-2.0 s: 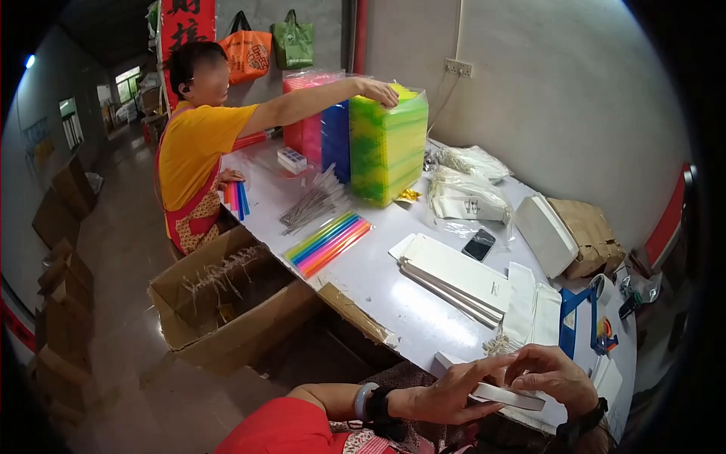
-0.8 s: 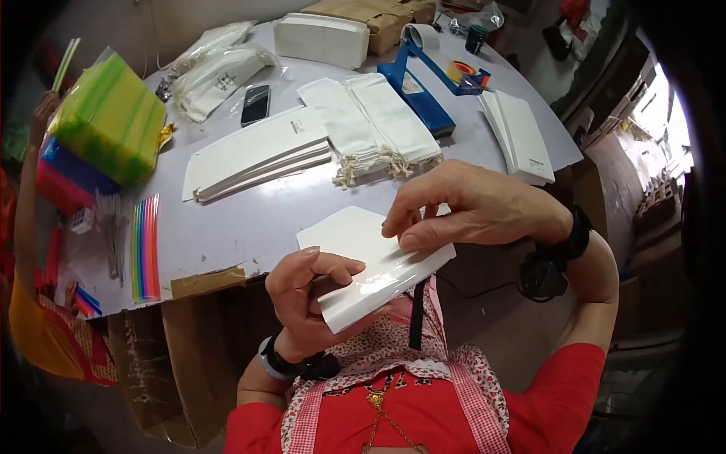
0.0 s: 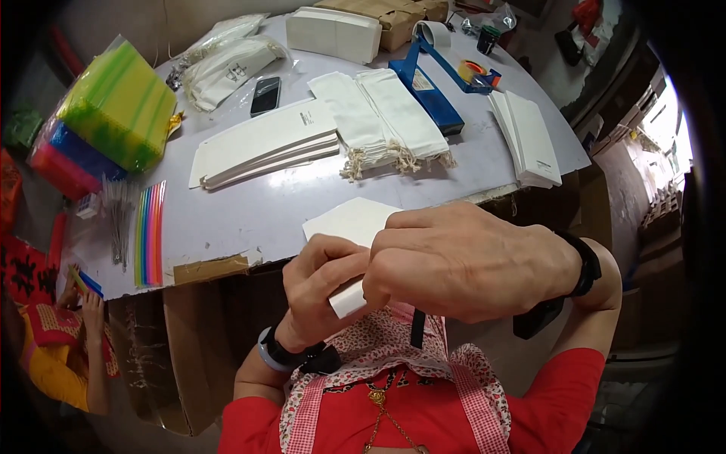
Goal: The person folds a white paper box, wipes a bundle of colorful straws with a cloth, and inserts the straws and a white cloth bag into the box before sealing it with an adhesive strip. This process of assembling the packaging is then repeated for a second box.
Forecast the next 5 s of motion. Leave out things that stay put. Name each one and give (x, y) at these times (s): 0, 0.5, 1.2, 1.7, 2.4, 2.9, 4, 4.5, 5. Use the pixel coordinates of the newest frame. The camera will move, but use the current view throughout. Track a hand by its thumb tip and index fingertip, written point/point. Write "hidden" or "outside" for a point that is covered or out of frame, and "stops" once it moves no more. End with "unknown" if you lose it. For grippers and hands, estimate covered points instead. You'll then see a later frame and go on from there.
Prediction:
sealed white paper box: (352, 244) (381, 233) (348, 247) (348, 238) (342, 202) (381, 169) (524, 140) stops
left hand: (390, 291)/(370, 249) (377, 262)/(374, 229) (371, 262)/(359, 237) (348, 240)/(335, 239) (344, 207)/(330, 190) (257, 97)/(279, 87) (513, 129)/(499, 133) (518, 126)/(499, 126) (503, 99)/(485, 102)
right hand: (391, 321)/(374, 295) (424, 216)/(420, 180) (386, 241)/(394, 236) (376, 225)/(382, 217) (357, 212)/(343, 163) (447, 230)/(437, 211) (556, 138)/(535, 142) stops

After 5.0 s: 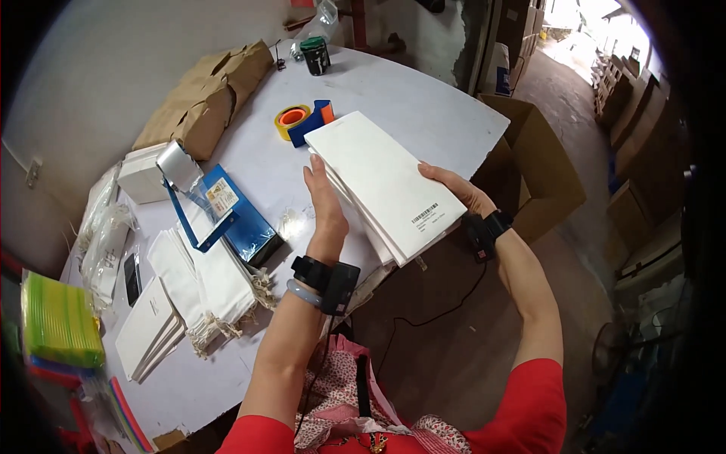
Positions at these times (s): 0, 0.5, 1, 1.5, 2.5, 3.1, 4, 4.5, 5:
sealed white paper box: (383, 182) (384, 189) (380, 186) (372, 183) (372, 169) stops
stack of sealed white boxes: (372, 199) (386, 198) (382, 195) (372, 194) (357, 190) stops
stack of flat white box blanks: (150, 331) (150, 331) (150, 331) (150, 331) (150, 331) (147, 343) (127, 401) (145, 412) (166, 419)
white paper box blank: hidden hidden hidden hidden hidden hidden (132, 401) (151, 412) (173, 416)
left hand: (314, 155)/(312, 161) (324, 150)/(343, 148) (323, 185)/(345, 180) (339, 202)/(361, 189) (168, 352)/(150, 337) (177, 354)/(155, 337) (143, 439)/(140, 430) (144, 427)/(150, 412) (143, 426)/(159, 417)
right hand: (416, 163)/(400, 166) (403, 133)/(382, 150) (442, 161)/(415, 168) (435, 184)/(401, 187) (324, 338)/(317, 327) (155, 320)/(150, 294) (146, 370)/(145, 368) (156, 412)/(155, 393) (174, 403)/(174, 387)

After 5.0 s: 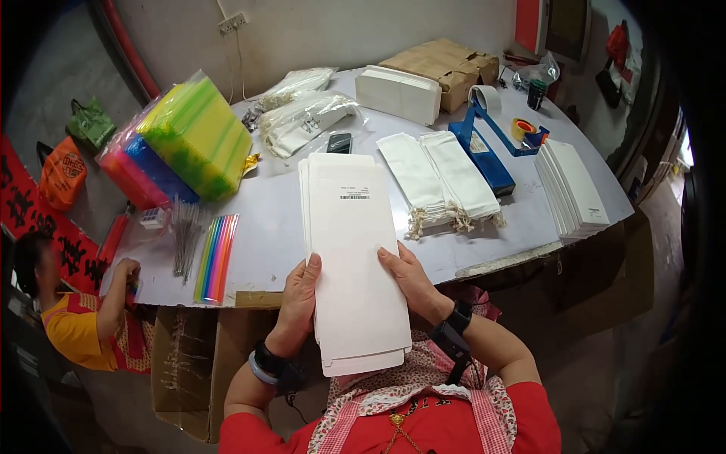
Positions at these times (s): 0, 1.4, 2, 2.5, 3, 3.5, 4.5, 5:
stack of flat white box blanks: (352, 261) (322, 213) (338, 217) (337, 219) (337, 240) (340, 218) stops
white paper box blank: (357, 263) (334, 236) (344, 273) (344, 277) (381, 328) (386, 317) (412, 335) (382, 339)
left hand: (314, 254)/(335, 257) (297, 228)/(306, 213) (300, 227)/(303, 226) (297, 223)/(298, 223) (310, 248)/(305, 214) (305, 210)/(302, 184) (374, 353)/(384, 332) (383, 330)/(388, 294)
right hand: (377, 250)/(371, 241) (396, 207)/(404, 182) (416, 251)/(419, 228) (410, 264)/(404, 252) (455, 306)/(447, 298) (464, 302)/(455, 293) (471, 329)/(467, 319) (442, 358)/(434, 353)

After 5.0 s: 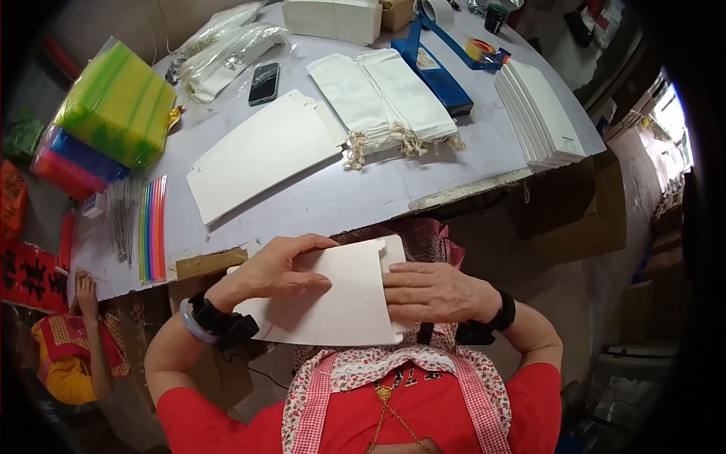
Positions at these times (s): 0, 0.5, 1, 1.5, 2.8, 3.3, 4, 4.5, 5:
stack of flat white box blanks: (264, 155) (264, 155) (264, 155) (264, 155) (252, 131) (169, 168) stops
white paper box blank: (329, 295) (342, 318) (350, 321) (308, 230) hidden (304, 208) (309, 235) (278, 161) (256, 140)
left hand: (328, 284)/(329, 239) (370, 309)/(367, 273) (351, 300)/(347, 287) (326, 181)/(319, 183) (278, 178)/(271, 146) (299, 222)/(285, 184) (293, 208)/(287, 198) (241, 198)/(230, 175) (211, 157)/(173, 125)
right hand: (404, 310)/(392, 306) (406, 292)/(398, 292) (379, 286)/(386, 281) (318, 237)/(324, 182) unknown

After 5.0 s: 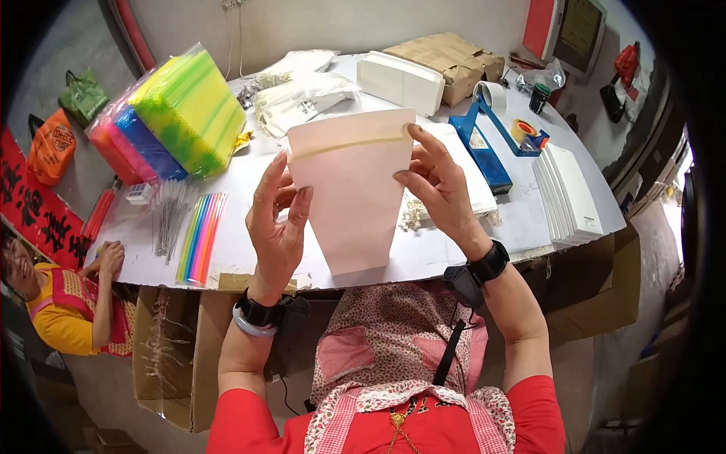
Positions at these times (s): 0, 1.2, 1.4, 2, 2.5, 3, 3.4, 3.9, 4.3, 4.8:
white paper box blank: (352, 191) (346, 187) (347, 189) (350, 206) (353, 207) (357, 212) (359, 211) (362, 205) (366, 199) (368, 203)
left hand: (310, 193)/(284, 156) (296, 149)/(293, 138) (296, 151)/(290, 139) (310, 170)/(309, 157) (309, 165)/(310, 158) (318, 182)/(320, 169) (316, 193)/(319, 180) (303, 176)/(300, 170) stops
right hand: (400, 177)/(407, 121) (390, 134)/(386, 116) (391, 136)/(386, 124) (388, 162)/(390, 146) (387, 153)/(388, 149) (400, 174)/(400, 161) (397, 174)/(395, 162) (500, 121)/(505, 111) (517, 137)/(517, 151) (535, 132)/(537, 142)

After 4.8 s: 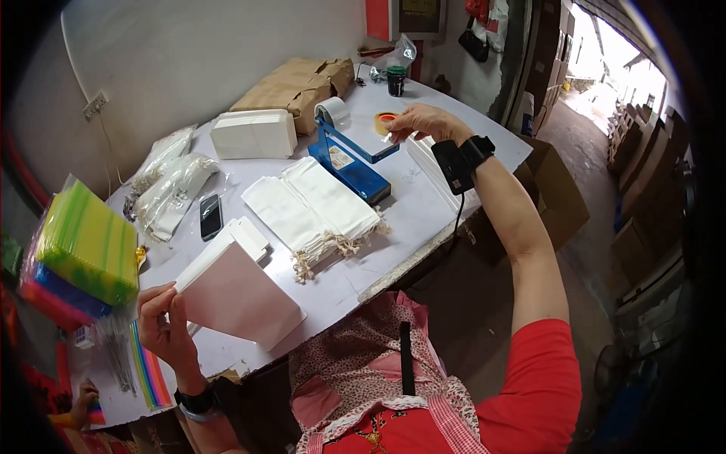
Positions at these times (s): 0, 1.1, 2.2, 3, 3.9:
white paper box blank: (238, 293) (232, 308) (233, 307) (233, 311) (221, 316)
left hand: (177, 295)/(172, 293) (177, 286)/(175, 278) (198, 294)/(179, 291) (185, 292)/(172, 291) (129, 358)/(138, 332)
right hand: (382, 126)/(390, 135) (205, 274)/(206, 258) (210, 265)/(195, 238) (209, 273)/(200, 224) (248, 326)/(216, 311)

